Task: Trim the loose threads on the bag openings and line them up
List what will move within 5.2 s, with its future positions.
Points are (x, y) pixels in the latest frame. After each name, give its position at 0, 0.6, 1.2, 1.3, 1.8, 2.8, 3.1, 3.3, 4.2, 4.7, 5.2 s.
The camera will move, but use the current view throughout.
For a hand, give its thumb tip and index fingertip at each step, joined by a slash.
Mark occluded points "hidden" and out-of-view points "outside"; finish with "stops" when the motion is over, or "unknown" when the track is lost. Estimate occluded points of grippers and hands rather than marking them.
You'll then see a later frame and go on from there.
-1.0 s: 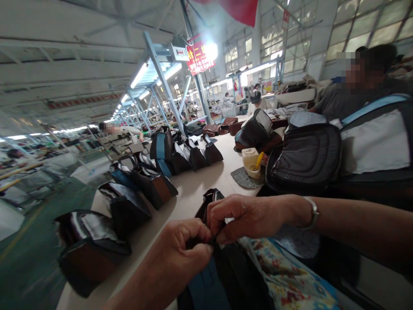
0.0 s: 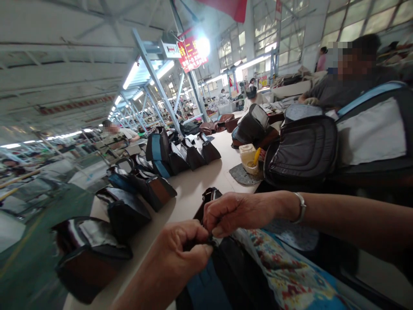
black and blue inside-out bag: (221, 265) (227, 261) (231, 253) (231, 253) (225, 252) (221, 264) (223, 264) (224, 262) (222, 260) (221, 263) (217, 271)
left hand: (208, 246)/(204, 258) (216, 239)/(212, 255) (213, 238)/(216, 246) (212, 238)/(218, 244) (206, 228)/(206, 245) (213, 258)/(219, 256) (218, 255)/(222, 259) (218, 256)/(219, 267) (212, 252)/(200, 275) (210, 257)/(211, 279) (211, 251)/(194, 286)
right hand: (216, 239)/(214, 240) (224, 239)/(219, 232) (231, 234)/(229, 226) (230, 230)/(230, 227) (232, 232)/(226, 229) (221, 248)/(227, 246) (218, 240)/(221, 242) (217, 233)/(217, 238) (207, 243)/(215, 245) (217, 254)/(216, 257) (232, 276)/(227, 269)

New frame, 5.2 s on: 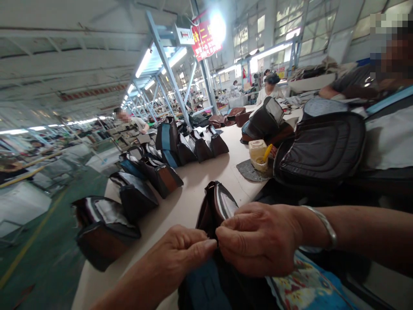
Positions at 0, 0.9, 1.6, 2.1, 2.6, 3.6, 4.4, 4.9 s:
black and blue inside-out bag: (223, 260) (225, 259) (226, 254) (219, 243) (228, 232) (218, 211) (223, 230) (230, 235)
left hand: (217, 241)/(199, 270) (203, 232)/(204, 259) (212, 240)/(199, 261) (225, 255)/(213, 255) (214, 239)/(202, 254) (222, 209)/(217, 192) (225, 220)/(227, 227) (236, 236)/(234, 235)
right hand: (239, 266)/(233, 259) (222, 243)/(232, 250) (223, 248)/(238, 239) unknown

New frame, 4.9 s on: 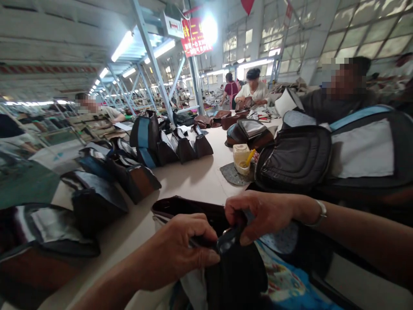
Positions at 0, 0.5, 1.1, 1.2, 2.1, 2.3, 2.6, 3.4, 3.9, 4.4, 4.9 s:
black and blue inside-out bag: (213, 257) (216, 255) (221, 266) (222, 270) (220, 278) (204, 295) outside (222, 303) (225, 302) (227, 300) (226, 298)
left hand: (220, 257)/(217, 255) (220, 246)/(222, 256) (229, 244)/(231, 271) (236, 252)/(232, 275) (188, 271)/(193, 278) outside outside (202, 302)/outside (205, 308)/outside (203, 307)/outside (199, 296)/outside
right hand: (250, 260)/(234, 228) (228, 252)/(229, 239) (240, 260)/(245, 264) (242, 264)/(250, 271) (216, 261)/(216, 250) (223, 298)/(213, 264) outside/(216, 293) (226, 300)/(228, 285) outside/(228, 279) outside/(226, 279) outside/(217, 274)

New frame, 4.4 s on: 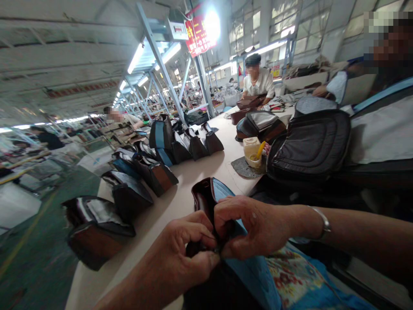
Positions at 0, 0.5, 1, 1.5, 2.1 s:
left hand: (211, 260)/(215, 264) (208, 252)/(218, 270) (218, 247)/(216, 282) (219, 258)/(220, 279) (219, 250)/(219, 265)
right hand: (225, 262)/(229, 243) (223, 266)/(221, 239) (234, 265)/(235, 266) (233, 251)/(230, 253) (228, 264)/(239, 256)

